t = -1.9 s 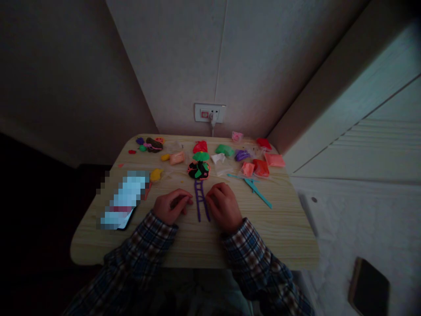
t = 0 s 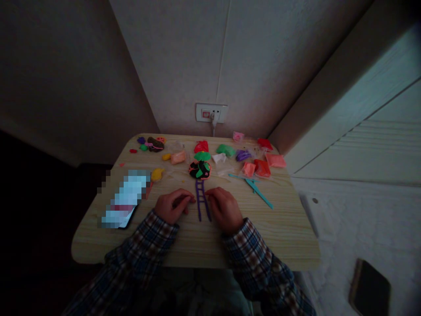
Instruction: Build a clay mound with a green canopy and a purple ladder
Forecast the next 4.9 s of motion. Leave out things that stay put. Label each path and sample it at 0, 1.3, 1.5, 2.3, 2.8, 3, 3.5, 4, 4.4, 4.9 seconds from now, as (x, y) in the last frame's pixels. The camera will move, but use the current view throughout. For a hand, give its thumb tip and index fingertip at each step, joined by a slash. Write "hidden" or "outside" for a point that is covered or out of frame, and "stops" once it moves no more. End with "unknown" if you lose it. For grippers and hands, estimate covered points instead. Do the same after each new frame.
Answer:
right hand: (211, 197)/(204, 196) (203, 202)/(199, 202) (201, 202)/(200, 201) (209, 195)/(208, 198) (206, 201)/(204, 200) (206, 202)/(203, 201) (206, 201)/(202, 202) (208, 200)/(203, 201) (210, 200)/(203, 201) (213, 198)/(205, 200)

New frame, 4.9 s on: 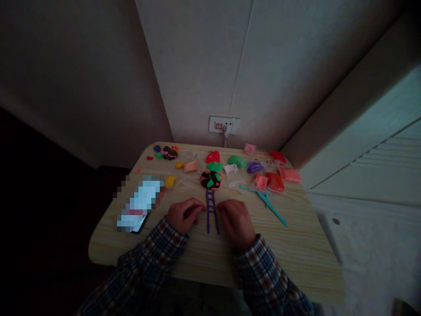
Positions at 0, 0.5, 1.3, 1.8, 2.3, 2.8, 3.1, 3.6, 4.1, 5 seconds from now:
left hand: (201, 208)/(204, 209) (209, 218)/(209, 219) (208, 218)/(209, 222) (206, 218)/(209, 221) (203, 213)/(210, 215) (208, 215)/(202, 218) (197, 205)/(200, 207) (189, 199)/(189, 200) (186, 197)/(187, 195) (195, 207)/(201, 204)
right hand: (223, 209)/(215, 210) (212, 219)/(208, 217) (212, 222)/(210, 222) (214, 220)/(209, 221) (219, 218)/(213, 218) (222, 213)/(220, 216) (226, 208)/(223, 209) (224, 208)/(218, 208) (225, 205)/(217, 202) (220, 210)/(213, 208)

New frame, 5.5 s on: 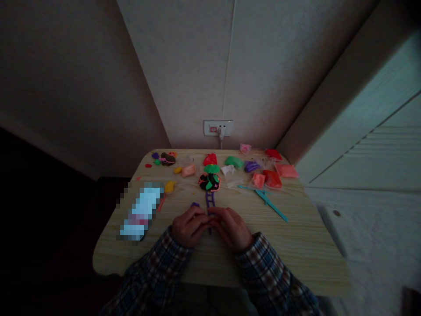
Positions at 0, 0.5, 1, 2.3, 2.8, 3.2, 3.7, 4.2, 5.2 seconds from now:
left hand: (210, 223)/(211, 219) (206, 220)/(208, 220) (207, 221)/(206, 224) (198, 213)/(203, 210) (196, 216)/(203, 213) (196, 216)/(201, 213) (198, 217)/(203, 213) (198, 219)/(204, 215) (200, 224)/(207, 220)
right hand: (213, 220)/(208, 211) (214, 221)/(207, 215) (211, 223)/(207, 224) (222, 206)/(220, 207) (221, 211)/(219, 212) (221, 212)/(220, 213) (222, 211)/(221, 211) (220, 214)/(219, 216) (219, 216)/(219, 218)

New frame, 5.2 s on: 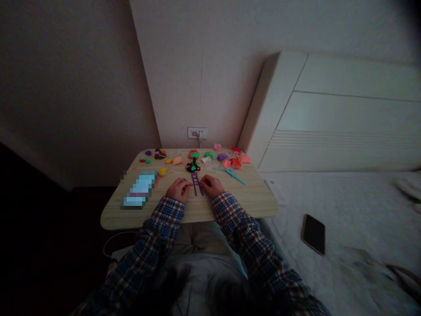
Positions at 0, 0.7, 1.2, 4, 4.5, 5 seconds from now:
left hand: (188, 186)/(192, 186) (186, 185)/(189, 185) (180, 181)/(183, 180) unknown
right hand: (200, 183)/(201, 185) (201, 183)/(201, 183) (199, 185)/(200, 186) (201, 180)/(201, 181) (197, 176)/(197, 177) (199, 172)/(200, 173)

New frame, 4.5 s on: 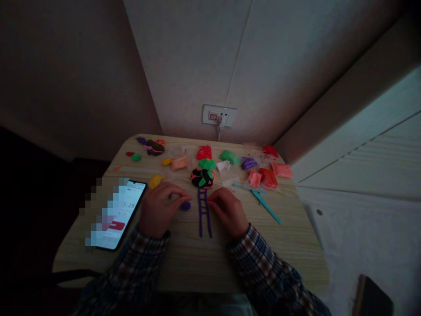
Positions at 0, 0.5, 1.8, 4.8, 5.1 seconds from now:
left hand: (190, 195)/(185, 199) (191, 170)/(186, 174) (183, 199)/(186, 196) unknown
right hand: (210, 201)/(209, 203) (212, 193)/(214, 194) (214, 197)/(213, 200) (213, 184)/(210, 189) (213, 185)/(211, 189)

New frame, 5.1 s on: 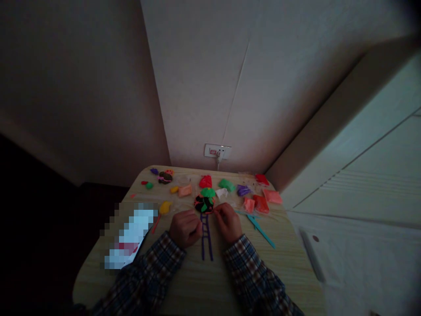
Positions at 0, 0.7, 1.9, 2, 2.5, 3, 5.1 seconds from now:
right hand: (216, 211)/(214, 215) (227, 206)/(225, 209) (222, 207)/(224, 209) (221, 207)/(225, 209) (222, 207)/(222, 210) (221, 207)/(221, 211) (215, 230)/(217, 234)

